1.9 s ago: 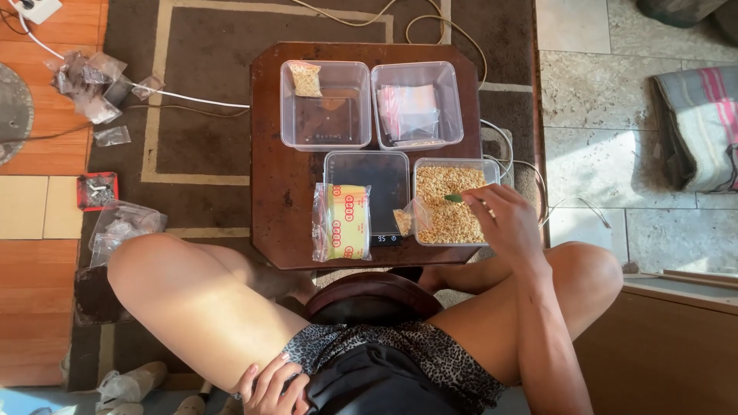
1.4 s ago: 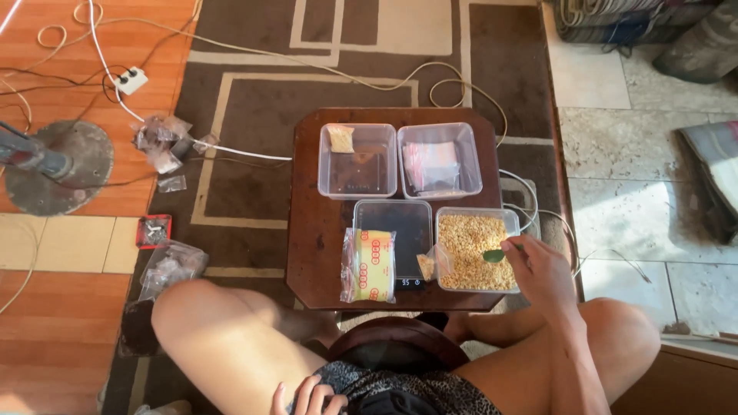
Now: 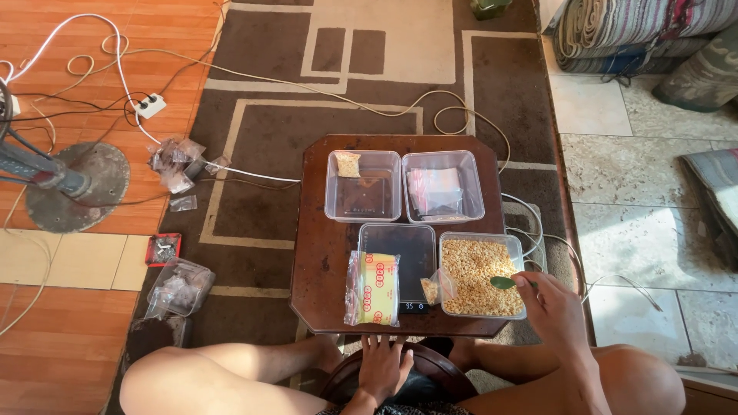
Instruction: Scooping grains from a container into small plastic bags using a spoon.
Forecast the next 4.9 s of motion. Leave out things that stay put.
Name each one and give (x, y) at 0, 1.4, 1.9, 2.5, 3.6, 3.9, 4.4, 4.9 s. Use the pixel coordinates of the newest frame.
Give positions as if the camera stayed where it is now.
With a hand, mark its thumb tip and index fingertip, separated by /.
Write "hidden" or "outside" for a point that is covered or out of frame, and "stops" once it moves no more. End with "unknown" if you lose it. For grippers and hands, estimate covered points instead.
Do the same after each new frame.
small green plastic spoon: (506, 282) (498, 279) (496, 290) (499, 287) (506, 280) (492, 272) (492, 244) hidden
right hand: (517, 282)/(513, 279) (509, 272)/(503, 275) (504, 282)/(500, 285) (507, 279)/(505, 283) (518, 269)/(513, 275) (499, 263)/(495, 267) (497, 253)/(498, 247) (475, 255)/(472, 243)

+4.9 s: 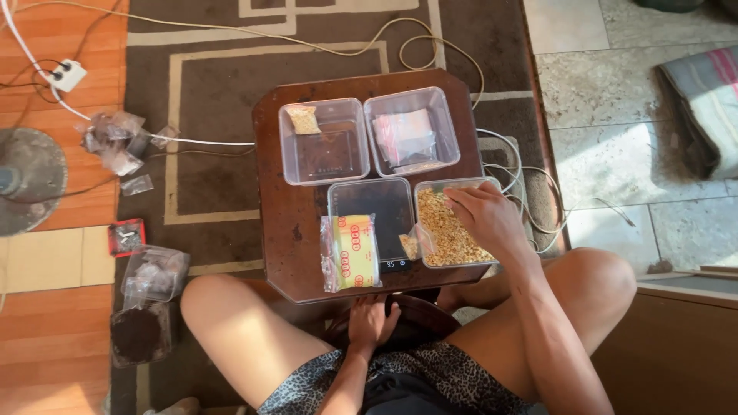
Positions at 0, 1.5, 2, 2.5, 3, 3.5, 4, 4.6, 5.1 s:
small green plastic spoon: hidden (466, 222) (465, 223) (468, 218) (452, 226) (466, 220) (469, 219) (452, 225) (463, 221)
right hand: (450, 203)/(447, 191) (496, 203)/(479, 218) (488, 207)/(477, 216) (486, 199)/(478, 213) (478, 208)/(467, 220) (480, 203)/(476, 214) (493, 193)/(479, 210) (474, 212)/(465, 221) (474, 205)/(471, 216)

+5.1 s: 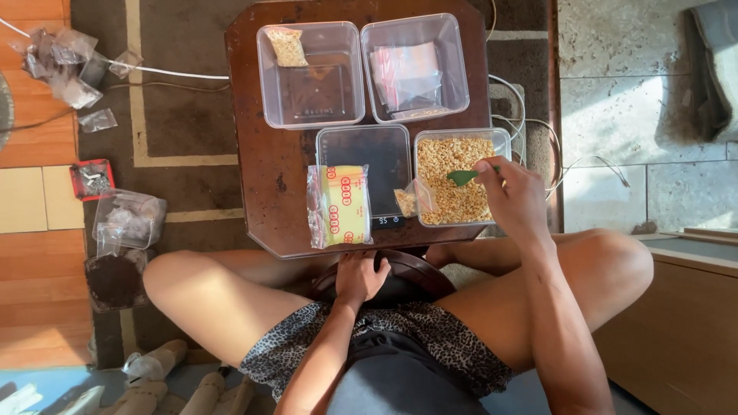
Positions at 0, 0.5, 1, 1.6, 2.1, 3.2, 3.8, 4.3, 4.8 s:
small green plastic spoon: (466, 176) (475, 175) (472, 168) (478, 173) (450, 184) (474, 172) (457, 185) (468, 167) (473, 171)
left hand: (384, 262)/(374, 251) (385, 261)/(374, 254) (385, 262)/(375, 249) (386, 261)/(374, 252) (385, 262)/(374, 257) (386, 259)/(372, 262) (386, 263)/(372, 272) (386, 260)/(372, 269) (387, 259)/(375, 255)
right hand: (480, 160)/(475, 171) (511, 150)/(490, 169) (503, 153)/(489, 162) (511, 149)/(490, 167) (477, 165)/(465, 176) (504, 148)/(488, 164) (492, 170)/(475, 181) (487, 152)/(480, 163) (507, 148)/(487, 166)

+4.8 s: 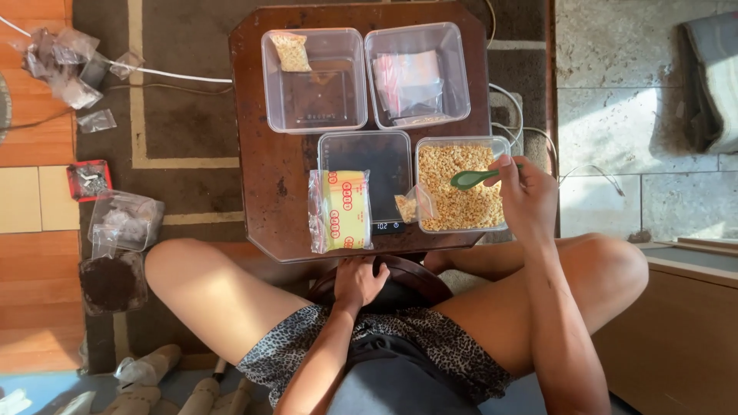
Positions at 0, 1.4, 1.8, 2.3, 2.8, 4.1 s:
small green plastic spoon: (473, 179) (483, 186) (454, 186) (455, 187) (459, 187) (452, 190)
right hand: (507, 156)/(487, 174) (516, 165)/(494, 181) (485, 167)/(467, 179) (479, 182)/(469, 177) (473, 182)/(468, 183) (478, 173)/(464, 184)

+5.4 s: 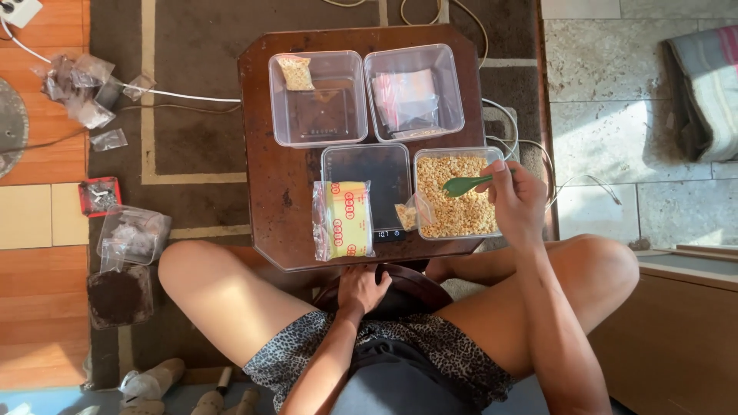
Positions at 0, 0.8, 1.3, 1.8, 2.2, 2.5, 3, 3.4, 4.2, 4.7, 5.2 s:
small green plastic spoon: (465, 184) (455, 188) (469, 195) (458, 193) (456, 189) (463, 194) (463, 187) (480, 193) (448, 200) (457, 186) (460, 189)
right hand: (499, 160)/(479, 178) (468, 171)/(464, 183) (504, 175)/(484, 189) (489, 181)/(473, 188) (469, 175)/(466, 185) (487, 170)/(474, 185) (481, 160)/(470, 180) (511, 167)/(492, 185) (471, 183)/(459, 193) (473, 173)/(465, 182) (469, 185)/(468, 183)

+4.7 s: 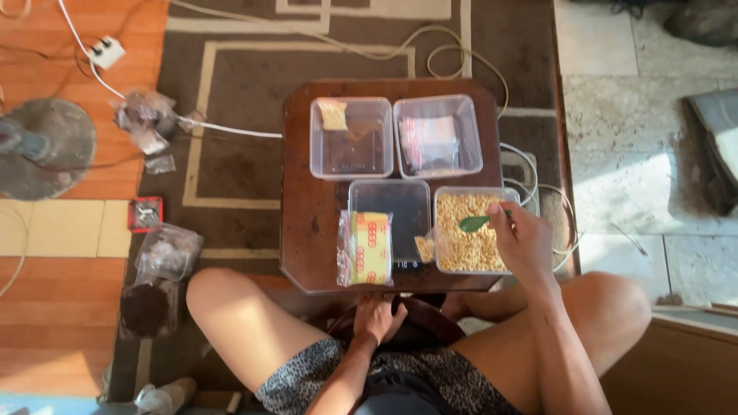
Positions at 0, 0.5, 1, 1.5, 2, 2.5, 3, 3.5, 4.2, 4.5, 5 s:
small clear bag partly filled with grains: (430, 246) (430, 246) (430, 246) (430, 246) (428, 237) (425, 230) (432, 232) (436, 235) (433, 238) (434, 237) hidden
left hand: (403, 304)/(393, 294) (403, 303)/(396, 289) (381, 320)/(376, 322) (393, 236)/(390, 207) (391, 244)/(390, 217) (409, 248)/(411, 212) (439, 247)/(441, 214) (445, 251)/(445, 217) (447, 255)/(439, 216) (444, 250)/(441, 226) (441, 244)/(435, 240)
right hand: (493, 209)/(485, 217) (489, 221)/(488, 219) (477, 237)/(488, 214) (431, 263)/(423, 219) (433, 244)/(432, 225) (470, 222)/(474, 205) (501, 222)/(501, 192) (477, 219)/(481, 195) (477, 219)/(473, 218) (485, 219)/(479, 217) (486, 217)/(482, 214)

